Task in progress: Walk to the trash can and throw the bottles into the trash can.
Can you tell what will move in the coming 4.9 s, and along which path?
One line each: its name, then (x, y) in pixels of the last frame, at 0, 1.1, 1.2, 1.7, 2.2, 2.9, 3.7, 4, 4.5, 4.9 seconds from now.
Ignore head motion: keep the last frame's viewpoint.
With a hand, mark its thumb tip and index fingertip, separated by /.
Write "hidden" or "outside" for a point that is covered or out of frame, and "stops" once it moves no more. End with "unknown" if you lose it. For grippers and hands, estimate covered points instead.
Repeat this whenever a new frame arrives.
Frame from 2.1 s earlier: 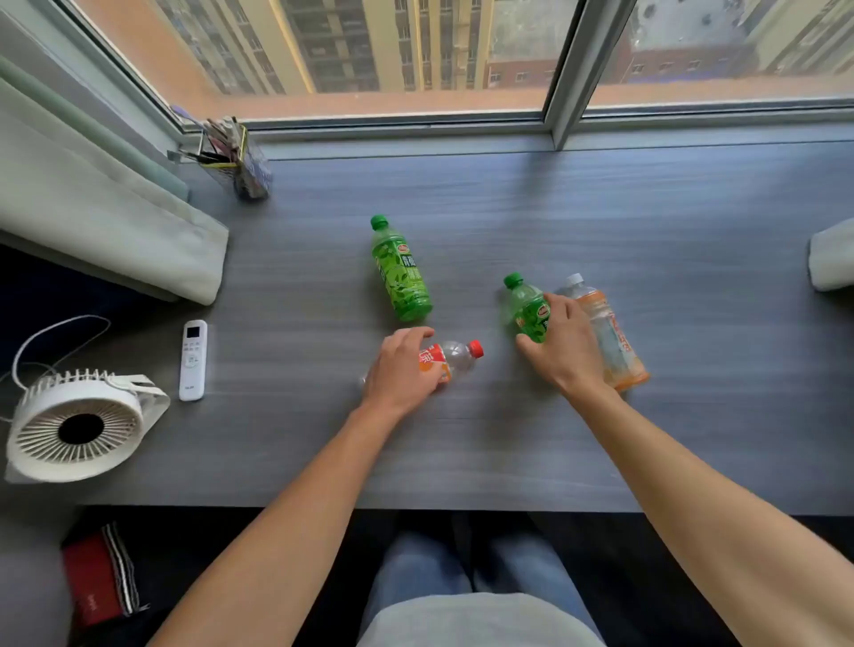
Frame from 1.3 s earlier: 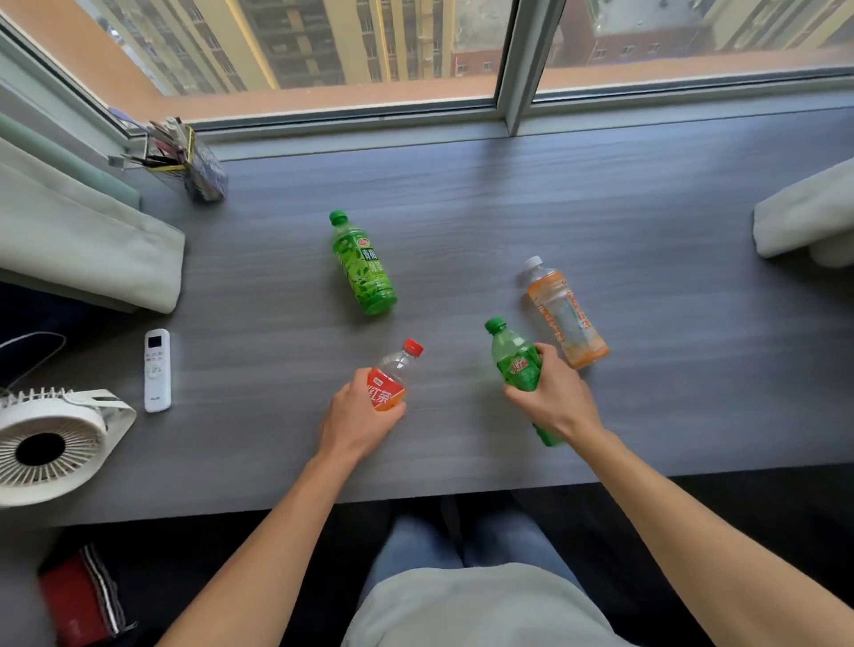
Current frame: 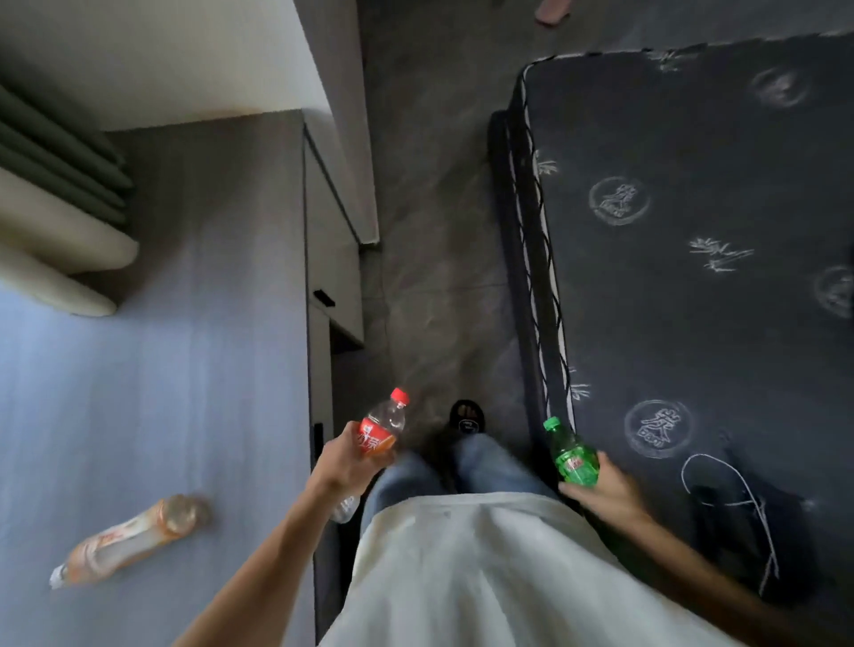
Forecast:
clear bottle with red cap and label: (371, 448) (400, 125) (400, 111) (369, 79) outside outside outside outside outside outside
green soda bottle: (584, 480) (574, 172) (575, 144) outside outside outside outside outside outside outside
left hand: (396, 455)/(370, 441) (422, 130)/(404, 127) (422, 118)/(403, 115) (393, 80)/(366, 95) outside outside outside outside outside outside
right hand: (561, 493)/(583, 470) (550, 203)/(572, 207) (552, 178)/(574, 183) (507, 19)/(526, 27) (522, 1)/(542, 15) outside outside outside outside outside

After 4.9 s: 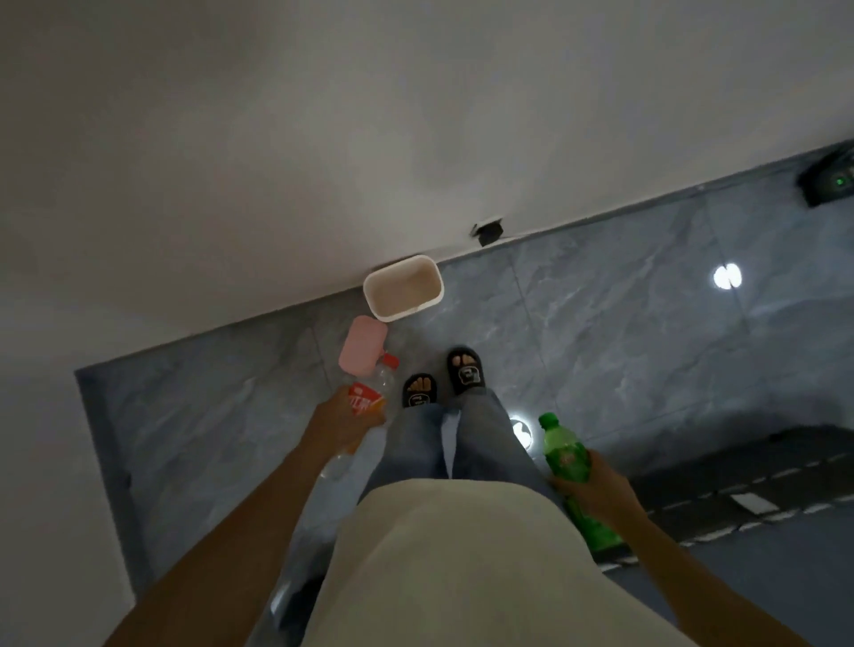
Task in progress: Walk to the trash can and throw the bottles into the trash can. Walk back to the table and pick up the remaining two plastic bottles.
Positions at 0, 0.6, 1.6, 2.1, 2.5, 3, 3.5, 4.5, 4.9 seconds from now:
clear bottle with red cap and label: (359, 411) (388, 416) (379, 320) (383, 314) (403, 287) stops
green soda bottle: (579, 482) (489, 303) (391, 298) (394, 297) (394, 297) (394, 297) (394, 297) (394, 297) hidden
left hand: (388, 416)/(363, 394) (410, 402)/(386, 407) (391, 316)/(375, 312) (396, 312)/(379, 306) (410, 292)/(399, 270) (406, 294)/(401, 277) (396, 331)/(395, 329) (448, 595)/(458, 586) outside
right hand: (546, 484)/(574, 463) (496, 343)/(504, 314) (408, 304)/(399, 288) (409, 299)/(410, 296) (424, 310)/(419, 305) (428, 310)/(424, 306) (440, 332)/(435, 327) (439, 398)/(457, 394) (304, 522)/(311, 511)

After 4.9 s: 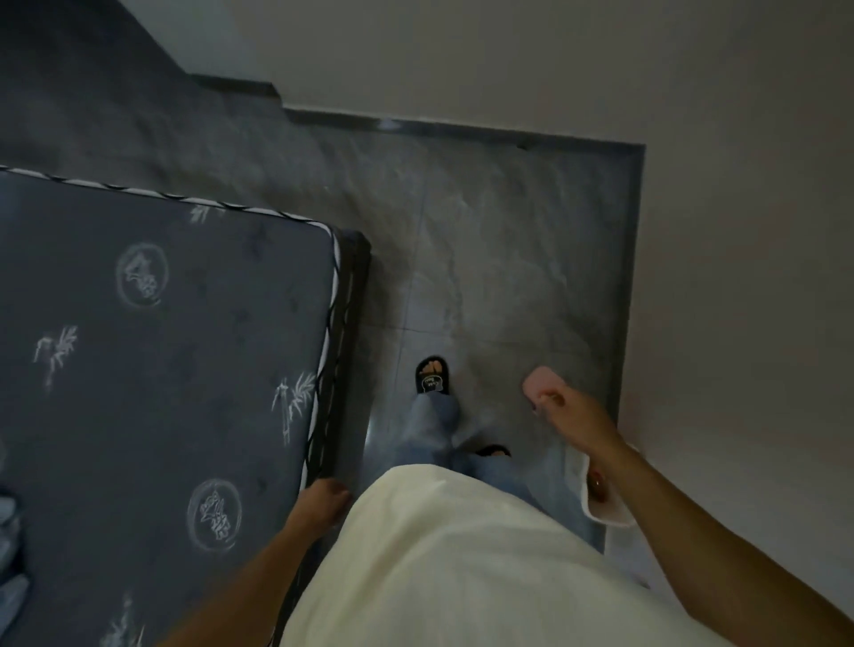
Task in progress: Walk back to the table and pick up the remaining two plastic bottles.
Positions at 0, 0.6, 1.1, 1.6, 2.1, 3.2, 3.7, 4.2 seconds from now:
left hand: (347, 495)/(345, 511) (359, 249)/(366, 256) (323, 230)/(333, 234) (256, 153)/(266, 154) (157, 29)/(169, 39) outside outside outside
right hand: (543, 400)/(541, 402) (554, 310)/(552, 322) (453, 89)/(457, 103) (354, 11)/(359, 24) outside outside outside outside

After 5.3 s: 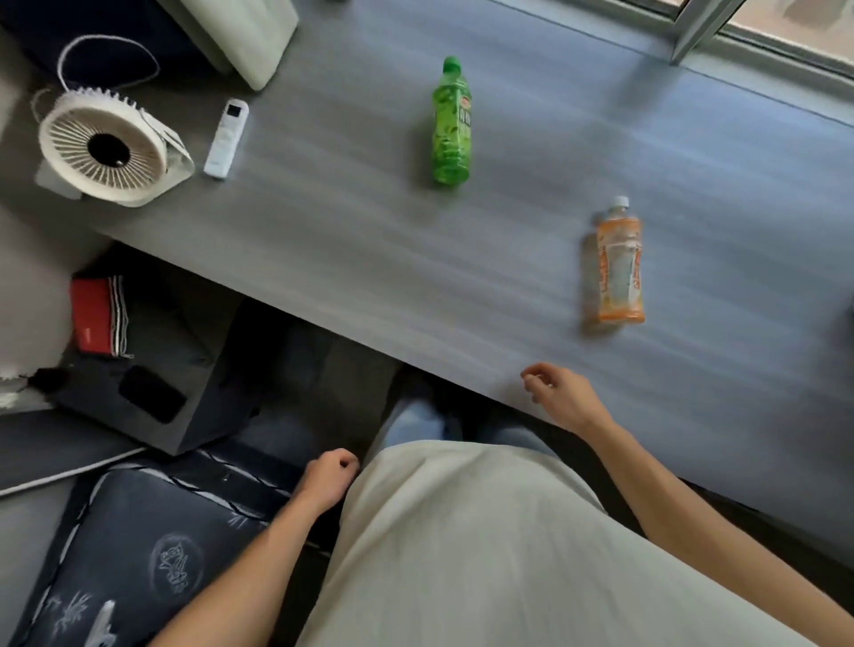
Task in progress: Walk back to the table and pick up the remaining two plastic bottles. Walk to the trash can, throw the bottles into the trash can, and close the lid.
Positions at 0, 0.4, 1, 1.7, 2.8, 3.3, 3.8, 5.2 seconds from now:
green tea bottle with leafy label: (452, 125) (452, 125) (452, 125) (463, 141) (468, 376) (581, 497) (597, 473) outside
orange-labelled bottle with white cap: (619, 264) (619, 264) (619, 264) (620, 254) (485, 568) outside outside outside
left hand: (353, 463)/(361, 466) (372, 349)/(379, 351) (467, 142)/(466, 139) (485, 150)/(455, 124) (458, 396)/(484, 370) (583, 546)/(607, 514) (612, 519)/(628, 492) outside
right hand: (529, 379)/(522, 379) (525, 396)/(520, 395) (609, 247)/(651, 236) (596, 254)/(631, 249) (478, 544)/(497, 562) outside outside outside

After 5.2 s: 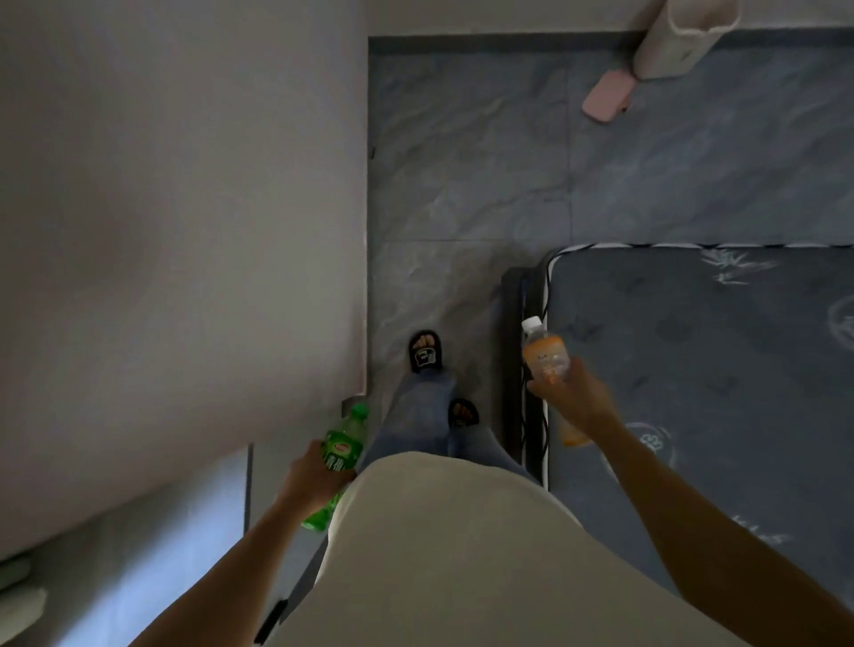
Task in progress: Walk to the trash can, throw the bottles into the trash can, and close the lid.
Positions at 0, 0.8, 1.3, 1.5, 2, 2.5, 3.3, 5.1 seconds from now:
green tea bottle with leafy label: (336, 466) (438, 166) (430, 113) (451, 68) outside outside outside (687, 25)
orange-labelled bottle with white cap: (555, 382) (598, 314) (639, 155) (661, 123) (679, 180) (816, 115) outside hidden
left hand: (356, 472)/(325, 454) (457, 174)/(434, 160) (450, 116)/(424, 108) (471, 69)/(448, 65) outside outside outside (706, 20)/(680, 28)
right hand: (527, 385)/(558, 372) (573, 289)/(600, 300) (626, 116)/(646, 138) (654, 76)/(673, 103) (683, 125)/(701, 169) (830, 61)/(836, 101) outside unknown

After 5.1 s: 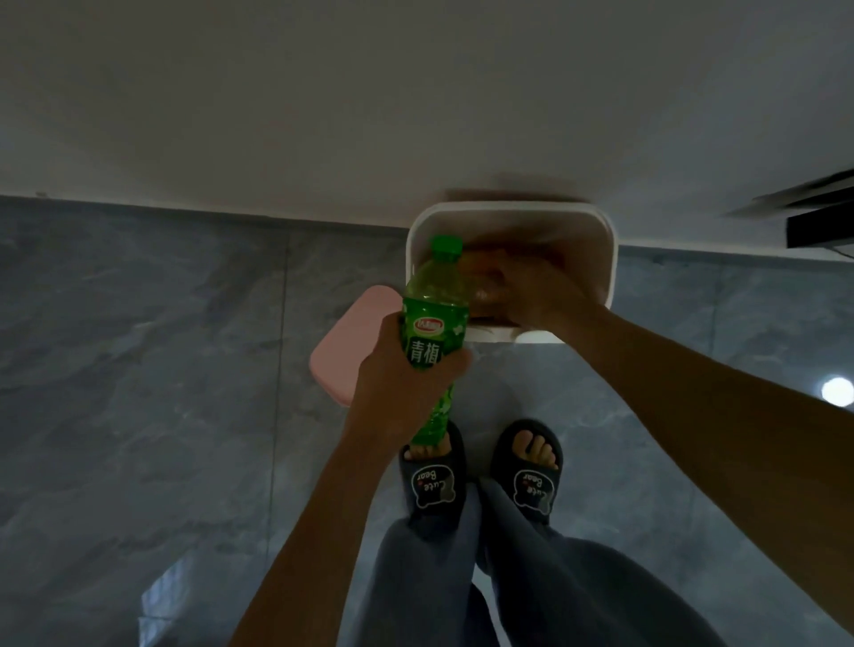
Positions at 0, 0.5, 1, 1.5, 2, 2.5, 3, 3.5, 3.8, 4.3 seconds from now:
green tea bottle with leafy label: (431, 339) (491, 260) (486, 262) (486, 262) (486, 262) (486, 262) (486, 262) hidden hidden hidden
pink trash can lid: (360, 344) (360, 344) (360, 344) (360, 344) (360, 344) (366, 360) (344, 393) (504, 260) (509, 278) (511, 262)
left hand: (467, 355)/(427, 325) (512, 293)/(488, 224) (491, 291)/(495, 235) (412, 333)/(417, 315) (372, 401)/(368, 383) (360, 417)/(365, 404) (367, 437)/(366, 423) (511, 342)/(528, 290) (504, 331)/(512, 289) (496, 324)/(506, 275)

